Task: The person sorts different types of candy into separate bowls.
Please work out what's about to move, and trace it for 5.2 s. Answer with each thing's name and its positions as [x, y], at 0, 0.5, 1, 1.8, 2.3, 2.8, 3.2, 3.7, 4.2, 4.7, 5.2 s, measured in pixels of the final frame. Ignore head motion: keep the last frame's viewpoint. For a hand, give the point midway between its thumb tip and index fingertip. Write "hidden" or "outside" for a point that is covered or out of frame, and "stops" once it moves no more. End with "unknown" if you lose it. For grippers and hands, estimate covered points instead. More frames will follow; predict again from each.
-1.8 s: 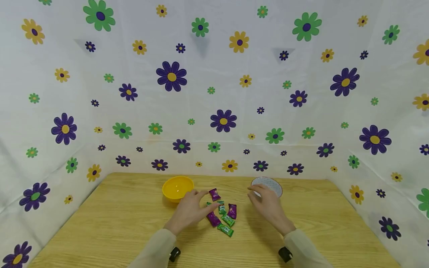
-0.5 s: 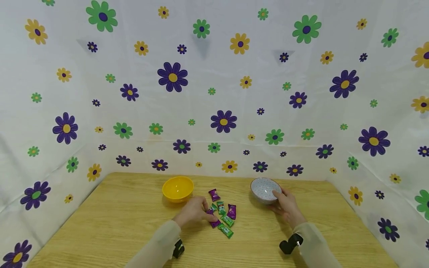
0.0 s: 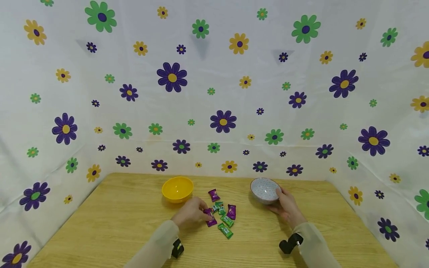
purple wrapped candy: [210, 218] [211, 217] [219, 206] [238, 192] [252, 189] [258, 193] [264, 197] stops
left hand: [205, 211] [203, 208] [209, 197] [227, 186] [241, 183] [246, 188] [237, 189] [218, 185] [209, 186] [209, 188] [209, 192]

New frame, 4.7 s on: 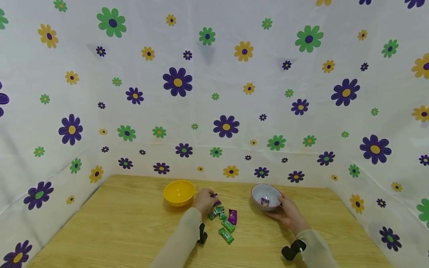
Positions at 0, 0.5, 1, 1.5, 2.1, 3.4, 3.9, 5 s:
purple wrapped candy: [216, 199] [217, 201] [219, 202] [231, 195] [248, 194] [259, 200] stops
left hand: [210, 192] [210, 196] [212, 196] [222, 188] [238, 187] [246, 192] [239, 190] [225, 193]

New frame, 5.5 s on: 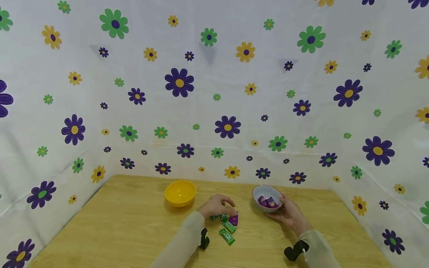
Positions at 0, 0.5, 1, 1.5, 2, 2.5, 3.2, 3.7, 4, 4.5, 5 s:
purple wrapped candy: [234, 219] [234, 217] [234, 217] [233, 216] [232, 217] [234, 213] [248, 204] [254, 196] [255, 192] [259, 195] [261, 195]
left hand: [228, 205] [227, 207] [227, 208] [227, 210] [227, 209] [228, 203] [239, 194] [243, 186] [244, 182] [247, 186] [249, 185]

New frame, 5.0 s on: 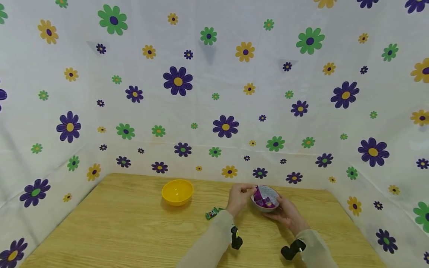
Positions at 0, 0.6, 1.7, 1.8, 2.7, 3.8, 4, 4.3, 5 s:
left hand: [247, 185] [243, 187] [230, 188] [227, 188] [195, 183] [164, 180] [161, 180] [160, 182] [161, 185]

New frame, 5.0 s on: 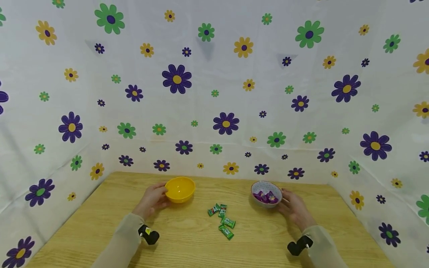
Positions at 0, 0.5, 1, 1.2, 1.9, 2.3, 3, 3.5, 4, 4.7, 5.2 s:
green wrapped candy: [227, 232] [227, 232] [227, 232] [227, 232] [227, 232] [226, 231] [227, 231] [228, 230] [228, 230] [225, 214] [219, 204]
right hand: [272, 187] [273, 182] [252, 185] [241, 192] [218, 213] [216, 220] [217, 222] [218, 223] [219, 222] [219, 209] [213, 198]

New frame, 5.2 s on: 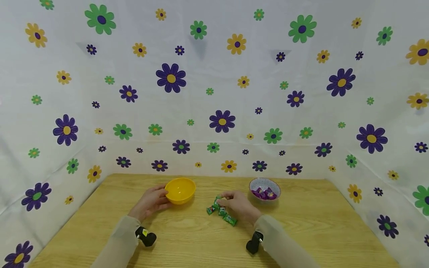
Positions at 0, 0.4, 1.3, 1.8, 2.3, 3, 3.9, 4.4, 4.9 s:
green wrapped candy: [217, 203] [203, 194] [188, 194] [181, 197] stops
green wrapped candy: [230, 220] [230, 220] [230, 220] [230, 220] [230, 220] [230, 220] [231, 220] [231, 216] [227, 204]
right hand: [211, 196] [200, 188] [184, 188] [191, 187] [205, 193] [222, 207] [222, 211] [223, 208] [220, 198]

